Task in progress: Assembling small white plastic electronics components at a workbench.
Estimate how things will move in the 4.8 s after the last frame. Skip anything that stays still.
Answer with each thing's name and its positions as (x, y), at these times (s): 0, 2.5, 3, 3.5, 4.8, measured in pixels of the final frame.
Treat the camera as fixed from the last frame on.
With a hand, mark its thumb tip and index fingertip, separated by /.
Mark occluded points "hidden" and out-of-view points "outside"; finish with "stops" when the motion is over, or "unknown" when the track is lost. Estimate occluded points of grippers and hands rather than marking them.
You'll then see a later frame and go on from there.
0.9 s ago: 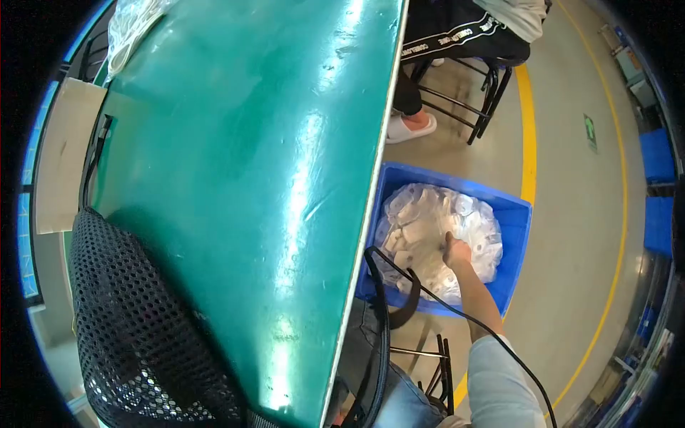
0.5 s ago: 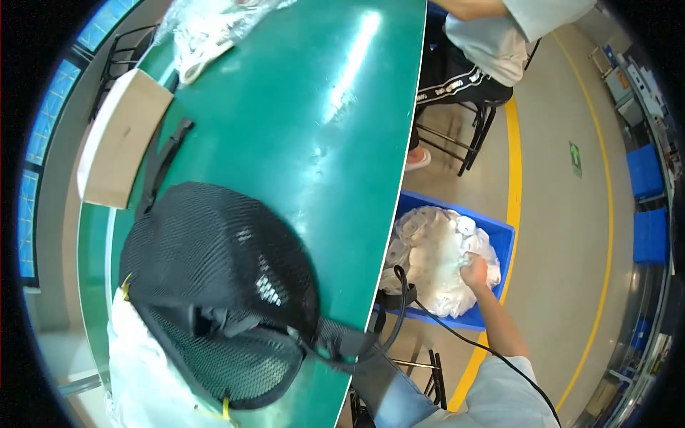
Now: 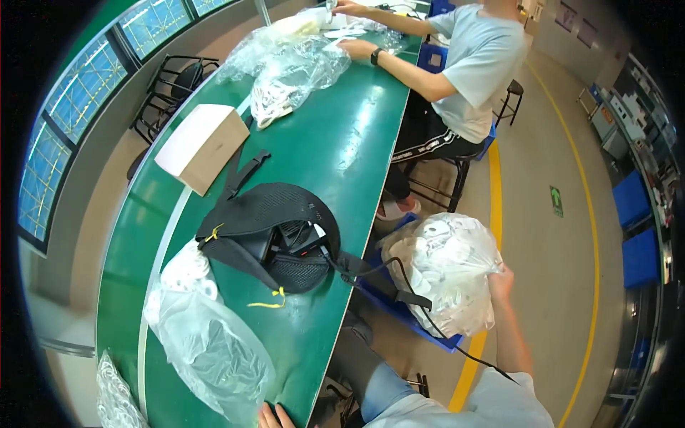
large clear bag of white plastic plates: (444, 273) (83, 297) (124, 347) (129, 391) (119, 403)
right hand: (492, 273)/(492, 269) (476, 274)/(471, 274) outside/(380, 427) (509, 227)/(495, 208) (92, 360)/(86, 364)

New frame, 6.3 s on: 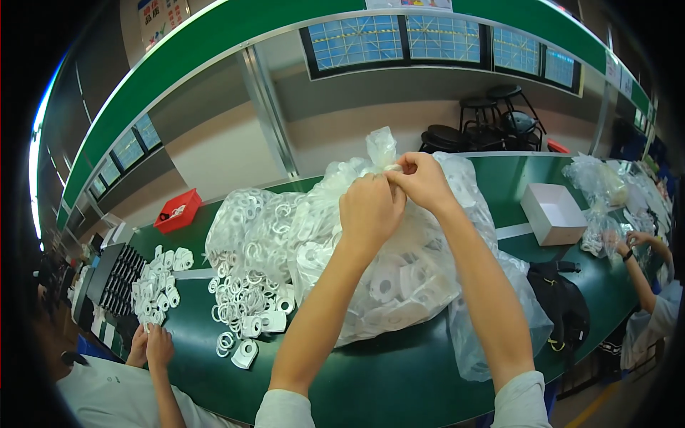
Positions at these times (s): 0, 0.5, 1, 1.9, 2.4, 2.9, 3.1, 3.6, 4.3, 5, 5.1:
large clear bag of white plastic plates: (380, 262) (384, 262) (387, 264) (390, 262) (379, 243) (393, 242) (387, 224) (398, 165) (424, 232) (427, 231) (411, 234)
left hand: (398, 189)/(384, 192) (398, 202)/(383, 202) (401, 220)/(389, 220) (353, 199)/(357, 181) (306, 181)/(304, 177) (321, 199)/(320, 194) (305, 127)/(311, 124) (280, 85)/(285, 75) (309, 185)/(302, 164) (345, 274)/(342, 264) (346, 271)/(329, 247)
right hand: (388, 170)/(395, 176) (391, 165)/(402, 174) (398, 172)/(407, 179) (403, 182)/(408, 171) (470, 153)/(468, 148) (457, 146)/(454, 144) (477, 101)/(470, 102) (508, 53)/(498, 50) (493, 192)/(489, 182) (531, 233)/(545, 220) (507, 213)/(525, 185)

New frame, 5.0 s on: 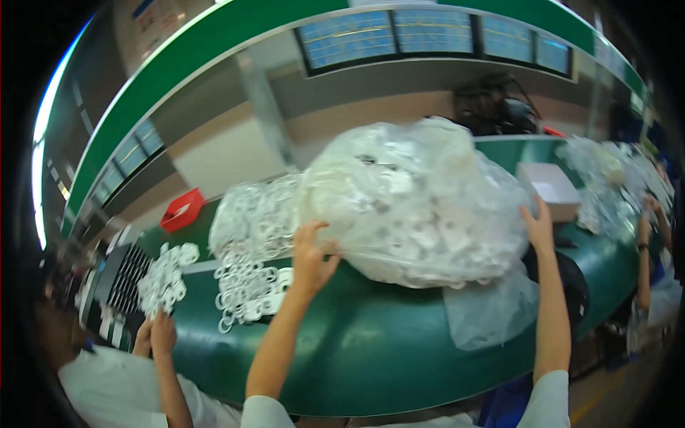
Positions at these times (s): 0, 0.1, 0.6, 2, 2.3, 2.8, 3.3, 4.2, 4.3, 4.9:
large clear bag of white plastic plates: (412, 209) (399, 211) (414, 201) (386, 209) (394, 216) (389, 212) (383, 220) (377, 213) (381, 211) (379, 221)
small translucent bag of white discs: (488, 310) (488, 310) (488, 310) (488, 310) (465, 331) (551, 306) (510, 270) (521, 248) (529, 227) (511, 256)
left hand: (335, 254)/(331, 243) (335, 250)/(317, 227) (346, 158)/(341, 154) (440, 281)/(455, 236) (416, 253)/(421, 244) (371, 235)/(370, 234) (381, 288)/(376, 268) (328, 296)/(313, 293) (328, 298)/(318, 293) (344, 331)/(337, 318)
right hand: (519, 208)/(533, 194) (492, 188)/(508, 160) (464, 152)/(462, 151) (483, 266)/(509, 235) (482, 319)/(498, 303) (563, 250)/(560, 242) (544, 246)/(541, 239) (566, 191)/(562, 189) (563, 155)/(559, 156) (533, 256)/(532, 249)

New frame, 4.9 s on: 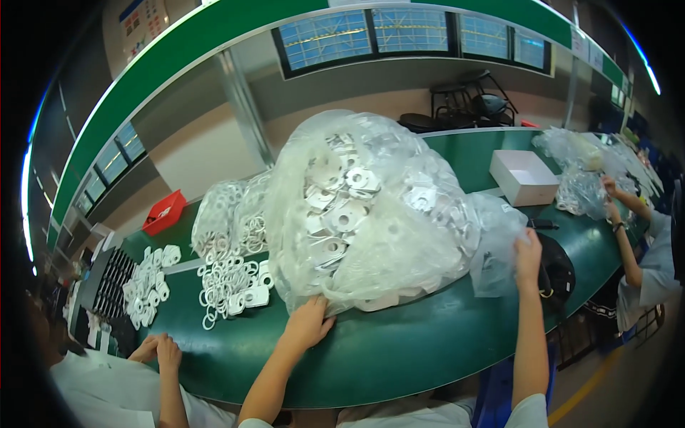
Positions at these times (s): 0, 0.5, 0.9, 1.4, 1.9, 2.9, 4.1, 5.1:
small translucent bag of white discs: (495, 238) (495, 244) (500, 246) (503, 224) (519, 235) (522, 245) stops
white plastic plate with round hole: hidden hidden hidden (338, 214) (355, 265) (390, 328) (385, 323) (390, 321)
small white plastic disc with hole: hidden hidden hidden hidden hidden (424, 312) (384, 308) (388, 310)
left hand: (332, 319)/(324, 307) (404, 285)/(401, 249) (343, 222)/(335, 207) (333, 227)/(324, 211) (338, 271)/(345, 264) (380, 315)/(384, 306) (378, 314)/(383, 297) (350, 308)/(350, 296)
right hand: (517, 240)/(516, 234) (512, 267)/(530, 248) (499, 278)/(495, 275) (496, 229)/(497, 223) (505, 229)/(508, 222) (434, 307)/(422, 309) (391, 300)/(395, 297) (392, 306)/(383, 307)

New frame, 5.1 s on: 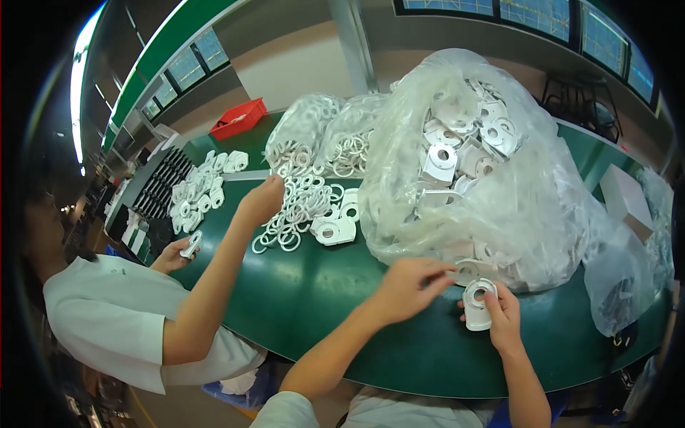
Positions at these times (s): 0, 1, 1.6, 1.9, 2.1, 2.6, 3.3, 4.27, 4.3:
small white plastic disc with hole: (481, 292) (481, 289) (482, 278) (484, 284) (478, 287) (482, 284) (480, 286) stops
thin white plastic ring: hidden (291, 163) (477, 271) (484, 281) (478, 284) (471, 288) (479, 285) stops
left hand: (445, 276)/(449, 262) (300, 166)/(299, 167) (467, 281)/(467, 278) (469, 287)/(465, 286) (465, 287)/(459, 286) (464, 286)/(459, 288) (466, 285)/(463, 282) stops
right hand: (488, 289)/(476, 287) (489, 280)/(470, 280) (497, 280)/(481, 268) (488, 285)/(479, 274) (484, 287)/(473, 278) (492, 283)/(479, 273) (476, 300)/(480, 268) (480, 302)/(475, 278) (480, 301)/(475, 279)

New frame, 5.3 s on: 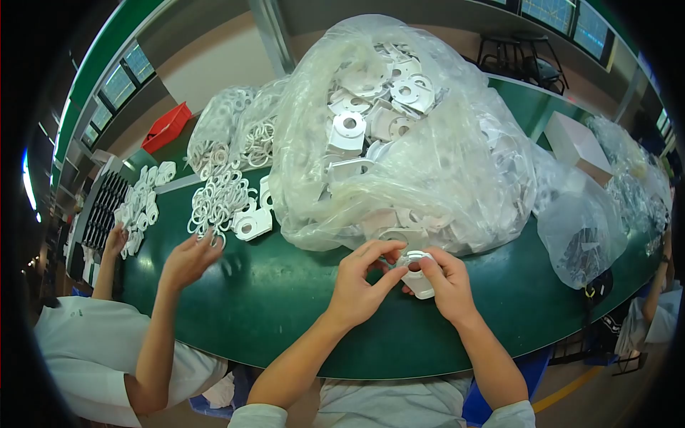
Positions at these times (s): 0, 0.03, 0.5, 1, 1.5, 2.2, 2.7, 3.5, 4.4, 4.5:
white plastic plate with round hole: (417, 276) (418, 276) (413, 287) (411, 292) (421, 275) (423, 272) (400, 277) (412, 265) hidden hidden
small white plastic disc with hole: (414, 264) (415, 265) (409, 273) (407, 280) (421, 278) (426, 304) (396, 264) (409, 256) hidden hidden
thin white plastic ring: (413, 260) (414, 260) (409, 268) (407, 276) (421, 278) (423, 306) (396, 263) (409, 255) hidden hidden
left hand: (401, 265)/(402, 249) (401, 265)/(402, 249) (398, 275)/(405, 260) (402, 272)/(404, 262) (399, 282)/(408, 269) (405, 305)/(410, 299) (386, 260)/(389, 243) (406, 272)/(409, 254) (172, 210)/(165, 210) (198, 188)/(190, 180)
right hand: (422, 258)/(408, 262) (421, 259)/(407, 263) (413, 268)/(401, 273) (413, 267)/(406, 283) (424, 282)/(421, 266) (419, 310)/(419, 296) (409, 275)/(402, 261) (412, 273)/(415, 252) (390, 295)/(382, 284) (393, 294)/(386, 286)

